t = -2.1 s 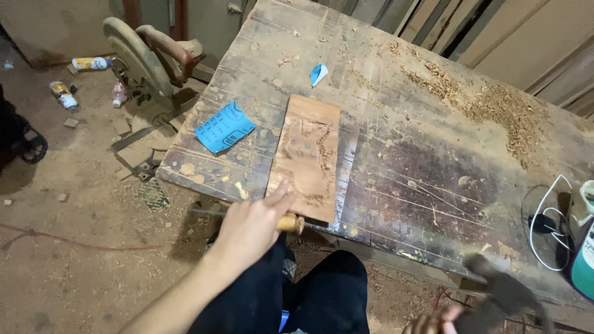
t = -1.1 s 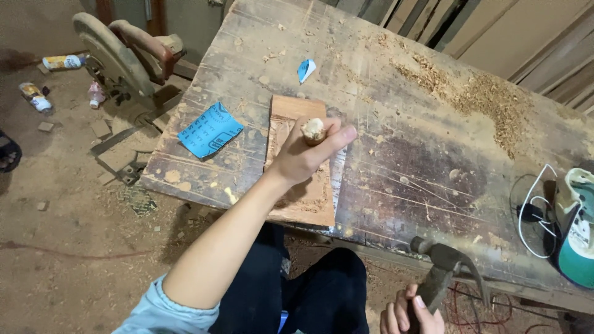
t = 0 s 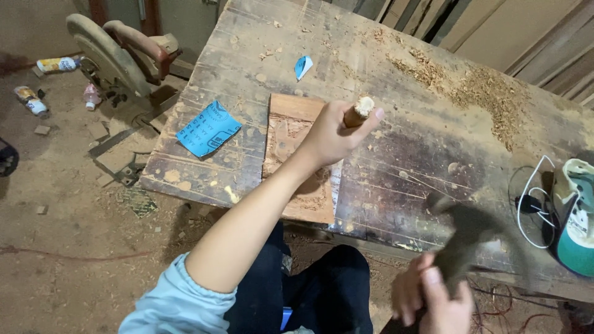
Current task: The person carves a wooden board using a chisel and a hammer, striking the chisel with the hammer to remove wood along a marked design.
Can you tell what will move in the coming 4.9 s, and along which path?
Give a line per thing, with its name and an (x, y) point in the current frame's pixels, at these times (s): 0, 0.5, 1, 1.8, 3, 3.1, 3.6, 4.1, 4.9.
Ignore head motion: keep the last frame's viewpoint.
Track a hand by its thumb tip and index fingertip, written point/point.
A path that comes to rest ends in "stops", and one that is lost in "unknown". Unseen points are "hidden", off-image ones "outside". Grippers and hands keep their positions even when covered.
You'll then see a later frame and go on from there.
wood-handled chisel: (349, 122) (359, 134) (364, 131) (368, 125) (376, 125) (376, 124) (374, 122) (373, 124) (363, 122)
claw hammer: (448, 267) (414, 183) (449, 189) (432, 192) (450, 191) (440, 192) (450, 183) (450, 178) (441, 183)
left hand: (384, 117)/(359, 140) (384, 137)/(372, 145) (396, 125)/(372, 142) (397, 128)/(384, 143) (411, 133)/(385, 145) (410, 134)/(384, 145) (411, 135)/(386, 137) (410, 131)/(380, 106) (404, 124)/(388, 111)
right hand: (425, 270)/(415, 268) (379, 178)/(387, 195) (414, 193)/(403, 199) (400, 186)/(405, 201) (421, 174)/(419, 204) (414, 168)/(412, 211) (426, 167)/(417, 193) (428, 165)/(419, 189) (420, 165)/(415, 183)

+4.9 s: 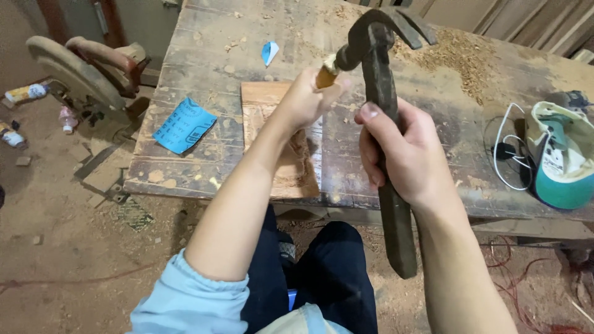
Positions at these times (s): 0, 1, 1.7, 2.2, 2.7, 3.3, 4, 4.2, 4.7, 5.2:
wood-handled chisel: (319, 87) (314, 93) (318, 89) (312, 89) (308, 90) (307, 91) (306, 90) (303, 90) hidden hidden
claw hammer: (384, 121) (392, 126) (380, 126) (377, 111) (367, 122) (363, 126) (370, 119) (361, 127) (363, 119) (393, 116)
left hand: (354, 80)/(343, 74) (346, 84)/(322, 99) (339, 88)/(333, 93) (346, 86)/(326, 96) (341, 88)/(317, 103) (343, 89)/(321, 107) (338, 86)/(321, 108) (338, 88)/(318, 105) (336, 91)/(317, 98) (343, 83)/(314, 97)
right hand: (362, 108)/(363, 127) (354, 121)/(373, 134) (353, 113)/(352, 128) (351, 111)/(362, 127) (342, 115)/(355, 142) (346, 114)/(340, 133) (355, 105)/(342, 125) (344, 111)/(334, 130) (349, 107)/(336, 131) (364, 112)/(371, 132)

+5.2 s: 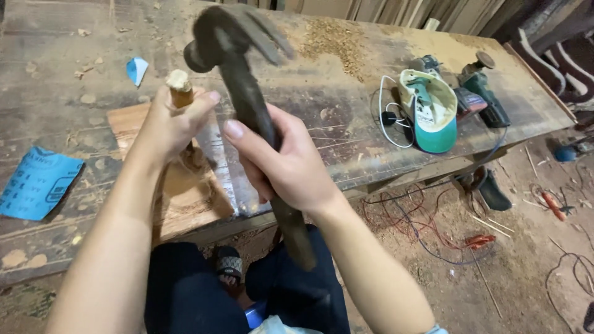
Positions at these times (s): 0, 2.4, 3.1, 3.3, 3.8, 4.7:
wood-handled chisel: hidden (227, 162) (241, 179) (238, 172) (238, 169) (223, 175)
claw hammer: (257, 125) (328, 259) (311, 276) (307, 277) (301, 278) (302, 278)
left hand: (219, 94)/(191, 116) (256, 148)/(247, 159) (273, 200)/(263, 171) (271, 169)/(261, 166) (273, 167)/(262, 162) (254, 176)/(247, 169)
right hand: (225, 129)/(244, 144) (324, 247)/(323, 254) (315, 243)/(315, 256) (310, 243)/(312, 251) (301, 244)/(305, 253) (303, 244)/(307, 256)

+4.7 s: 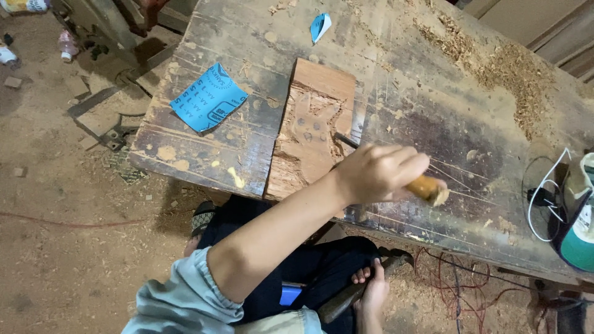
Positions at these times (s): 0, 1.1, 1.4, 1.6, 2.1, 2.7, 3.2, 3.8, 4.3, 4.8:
wood-handled chisel: (392, 169) (397, 156) (399, 153) (404, 150) (401, 152) (399, 151) (397, 150) (400, 150) (393, 103) (388, 70)
claw hammer: (358, 289) (376, 309) (485, 319) (495, 281) (480, 264) (517, 307) (480, 264) (493, 279) (447, 253) (450, 252)
left hand: (436, 192)/(417, 176) (446, 165)/(416, 162) (437, 147)/(416, 160) (437, 144)/(420, 152) (425, 152)/(420, 158) (428, 148)/(416, 157) (427, 150)/(411, 158) (429, 148)/(422, 154) (434, 97)/(439, 83) (417, 76)/(407, 87)
right hand: (375, 259)/(374, 273) (395, 288)/(380, 305) (467, 295)/(454, 319) (463, 265)/(459, 271) (447, 247)/(437, 244) (491, 284)/(474, 299) (450, 250)/(438, 255) (472, 258)/(451, 287) (447, 229)/(436, 251) (436, 235)/(424, 251)

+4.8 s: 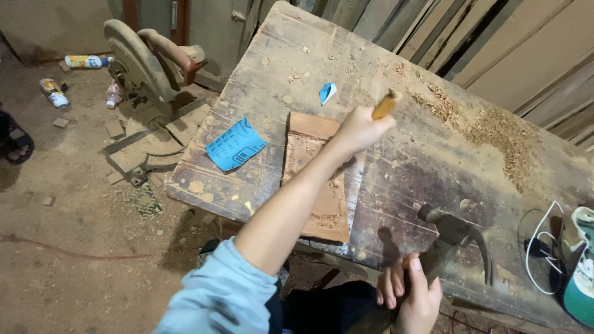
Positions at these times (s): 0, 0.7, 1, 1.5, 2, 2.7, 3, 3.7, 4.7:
wood-handled chisel: (370, 121) (358, 117) (354, 119) (378, 137) (380, 137) (371, 129) (375, 137) (372, 132) (381, 143)
claw hammer: (425, 271) (430, 265) (428, 264) (414, 262) (374, 261) (359, 257) stops
left hand: (393, 126)/(386, 134) (387, 108)/(374, 131) (383, 107)/(371, 133) (401, 127)/(399, 140) (403, 128)/(402, 143) (400, 111)/(394, 127) (407, 125)/(394, 142) (399, 118)/(390, 137) (413, 136)/(403, 147)
right hand: (413, 256)/(403, 270) (415, 255)/(406, 269) (414, 256)/(404, 261) (401, 251)/(392, 267) (361, 250)/(354, 260) (352, 237)/(333, 229) (355, 239)/(342, 251) (355, 239)/(349, 246) (358, 237)/(350, 250)

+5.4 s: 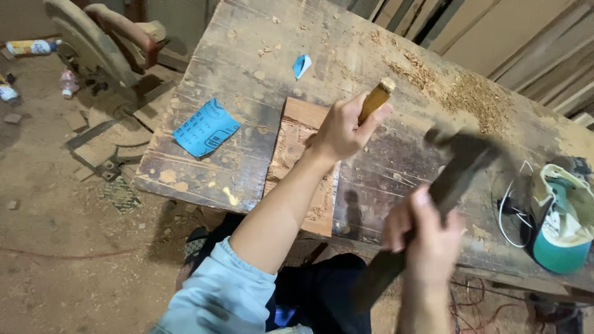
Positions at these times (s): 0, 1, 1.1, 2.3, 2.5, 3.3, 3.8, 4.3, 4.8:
claw hammer: (432, 206) (480, 154) (468, 147) (345, 227) stops
left hand: (384, 110)/(377, 122) (389, 120)/(379, 129) (387, 120)/(378, 130) (387, 115)/(370, 137) (379, 106)/(366, 126) (384, 123)/(382, 130) (374, 103)/(362, 125) (371, 105)/(366, 123) (381, 107)/(371, 130)
right hand: (415, 190)/(410, 221) (448, 142)/(452, 169) (431, 137)/(440, 169) (341, 208)/(338, 217) (341, 209)/(336, 219) (340, 207)/(337, 218) (341, 204)/(337, 219) (341, 203)/(334, 229) (340, 203)/(330, 233)

